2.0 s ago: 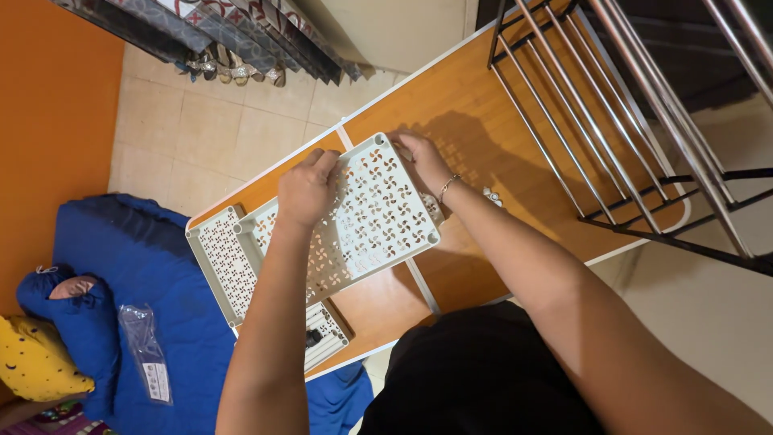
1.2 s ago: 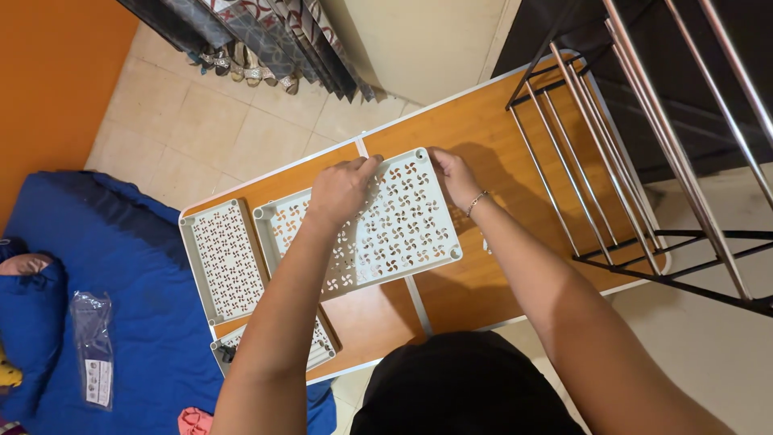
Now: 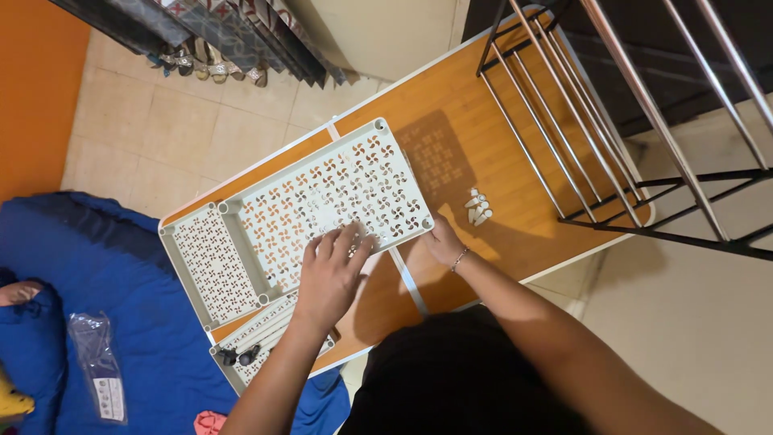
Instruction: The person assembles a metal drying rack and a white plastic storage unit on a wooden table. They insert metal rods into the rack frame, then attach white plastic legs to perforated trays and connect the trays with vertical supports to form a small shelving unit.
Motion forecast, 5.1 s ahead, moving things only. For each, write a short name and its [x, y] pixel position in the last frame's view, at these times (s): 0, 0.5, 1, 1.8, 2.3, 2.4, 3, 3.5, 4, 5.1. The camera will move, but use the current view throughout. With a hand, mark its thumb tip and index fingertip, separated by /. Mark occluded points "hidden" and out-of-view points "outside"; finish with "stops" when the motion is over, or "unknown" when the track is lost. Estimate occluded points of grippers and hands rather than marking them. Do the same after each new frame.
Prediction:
white two-tier plastic shelf unit: [329, 211] [345, 232] [353, 231] [355, 246] [352, 248] [353, 248] [355, 249] [364, 251] [373, 250] [339, 253]
left hand: [362, 268]/[367, 233] [309, 220]/[320, 193] [315, 180]/[331, 157] [370, 176]/[362, 150] [364, 181]/[378, 146] [364, 178]/[378, 142] [366, 175]/[378, 140] [373, 177]/[365, 142] [380, 160]/[386, 158] [329, 192]/[337, 151]
right hand: [419, 224]/[410, 216] [417, 205]/[420, 218] [408, 167]/[408, 185] [398, 175]/[392, 177] [397, 176]/[391, 180] [398, 174]/[391, 179] [399, 170]/[392, 176] [415, 191]/[422, 189] [409, 188]/[407, 178] [357, 197]/[352, 173]

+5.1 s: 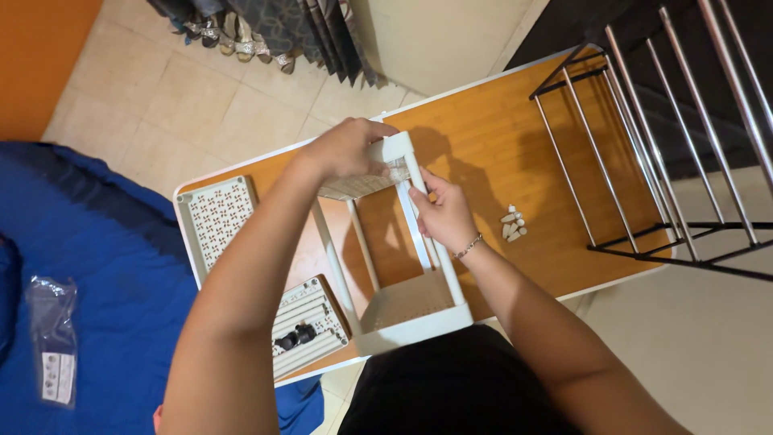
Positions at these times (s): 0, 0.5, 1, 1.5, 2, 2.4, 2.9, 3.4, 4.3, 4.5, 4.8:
white two-tier plastic shelf unit: [380, 242] [385, 242] [386, 242] [395, 240] [395, 227] [392, 226] [394, 239] [390, 238] [387, 240] [380, 248] [410, 249]
left hand: [385, 180]/[400, 142] [388, 167]/[392, 138] [386, 171]/[386, 135] [353, 182]/[351, 149] [305, 188]/[300, 170] [307, 205]/[298, 186] [405, 194]/[399, 140] [408, 169]/[420, 142] [424, 166]/[421, 140] [411, 173]/[417, 145] [386, 196]/[393, 158]
right hand: [410, 191]/[407, 166] [411, 179]/[403, 171] [454, 193]/[448, 191] [466, 221]/[462, 218] [469, 221]/[465, 210] [462, 223]/[462, 212] [443, 185]/[447, 169] [442, 179]/[440, 168] [434, 179]/[432, 167] [452, 171]/[447, 166] [475, 214]/[468, 197]

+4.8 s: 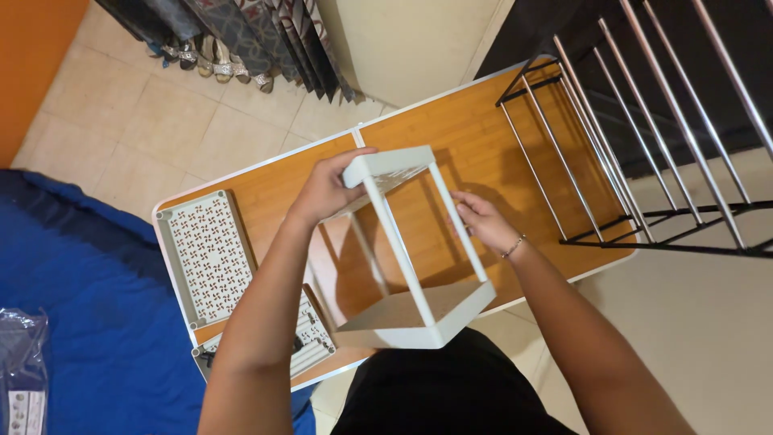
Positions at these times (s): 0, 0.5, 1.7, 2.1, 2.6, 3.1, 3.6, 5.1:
white two-tier plastic shelf unit: [399, 248] [395, 270] [385, 237] [349, 223] [339, 233] [348, 245] [376, 261] [376, 261]
left hand: [370, 190]/[375, 153] [317, 210]/[329, 169] [328, 198]/[306, 184] [413, 269]/[395, 244] [436, 272]/[439, 228] [228, 331]/[223, 331] [233, 320]/[227, 324] [283, 322]/[273, 322]
right hand: [459, 208]/[451, 194] [443, 223]/[434, 198] [429, 184]/[420, 174] [444, 196]/[435, 185] [463, 165]/[444, 164] [467, 188]/[461, 167] [506, 286]/[513, 267] [437, 293]/[432, 280]

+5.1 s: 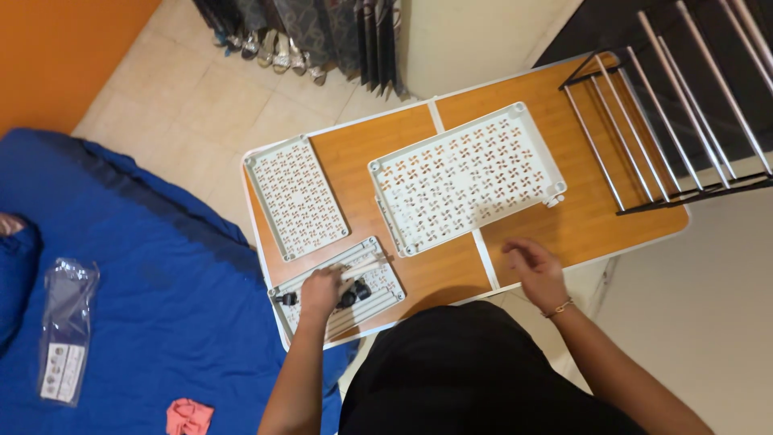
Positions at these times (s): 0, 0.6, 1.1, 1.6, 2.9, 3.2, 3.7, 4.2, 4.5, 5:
white plastic tube: hidden hidden [357, 283] [366, 280] [533, 103] [540, 102] [535, 108] [534, 116] stops
left hand: [347, 283]/[337, 282] [345, 289]/[343, 290] [348, 297]/[347, 286] [354, 303]/[348, 286] [433, 191]/[434, 168] [433, 190]/[437, 169] [438, 192]/[438, 170] [436, 189]/[437, 171] [441, 189]/[440, 170] [443, 189]/[442, 170]
right hand: [512, 255]/[507, 243] [465, 251]/[458, 246] [464, 255]/[454, 245] [405, 258]/[397, 252] [595, 53]/[580, 38] [607, 47]/[589, 33] [599, 54]/[581, 49] [613, 53]/[581, 88] [595, 56]/[585, 95] [603, 55]/[582, 94]

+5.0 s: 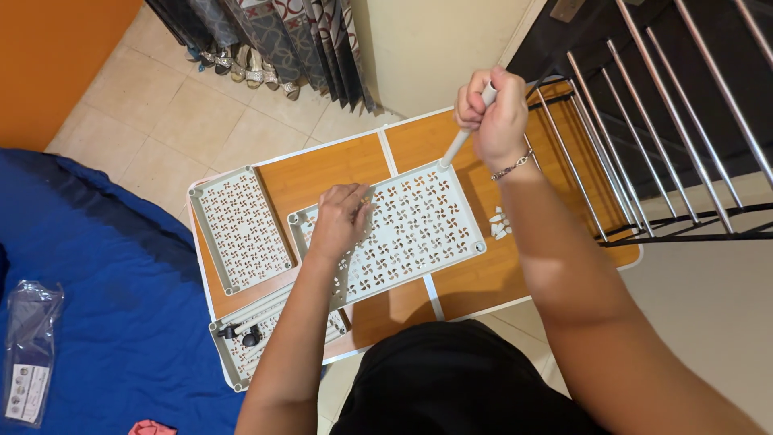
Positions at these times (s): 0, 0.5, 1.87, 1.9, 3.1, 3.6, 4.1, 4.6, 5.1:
white plastic tube: [469, 126] [456, 119] [500, 102] stops
white plastic tube: hidden hidden hidden hidden [256, 210] [286, 189] [298, 190] [297, 179] [299, 180]
left hand: [369, 207]/[366, 187] [363, 207]/[359, 185] [283, 331]/[286, 323] [285, 328]/[290, 320] [298, 214]/[290, 211] [313, 196]/[307, 193] [323, 195]/[316, 197] stops
right hand: [501, 68]/[487, 109] [489, 59]/[472, 99] [440, 210]/[438, 190] [436, 217]/[430, 198] [361, 230]/[359, 173] [357, 229]/[356, 178] [361, 186]/[360, 189] stops

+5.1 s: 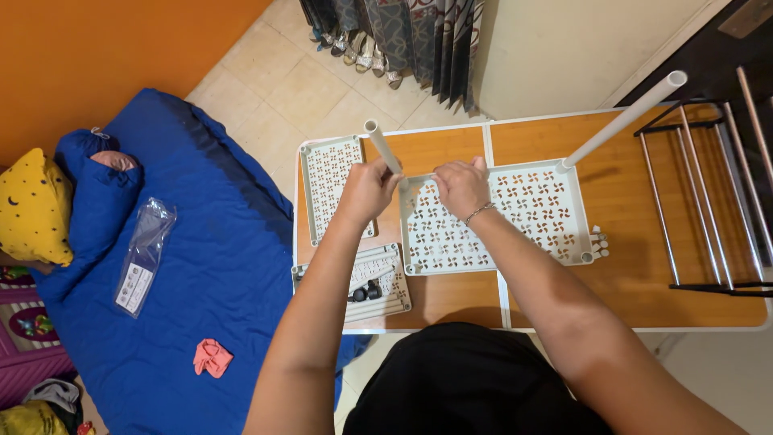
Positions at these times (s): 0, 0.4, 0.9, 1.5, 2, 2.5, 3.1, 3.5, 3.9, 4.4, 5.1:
white plastic tube: [385, 151] [403, 185] stops
white plastic tube: hidden hidden hidden hidden hidden hidden [340, 322] [375, 331] [509, 323] [601, 326] [670, 343]
left hand: [402, 175]/[397, 168] [344, 244]/[343, 244] [343, 314]/[346, 312] [361, 317]/[363, 314] [357, 326]/[361, 319] [354, 336]/[357, 331] [332, 336]/[331, 323] [369, 333]/[366, 322] [460, 321]/[460, 310] [561, 329]/[569, 311] [534, 337]/[545, 326]
right hand: [435, 176]/[437, 179] [435, 204]/[438, 175] [474, 293]/[478, 245] [443, 310]/[434, 275] [428, 309]/[425, 288] [398, 313]/[388, 306] [362, 316]/[347, 307] [382, 338]/[372, 323] [526, 338]/[524, 314] [642, 336]/[629, 314] [669, 344]/[662, 333]

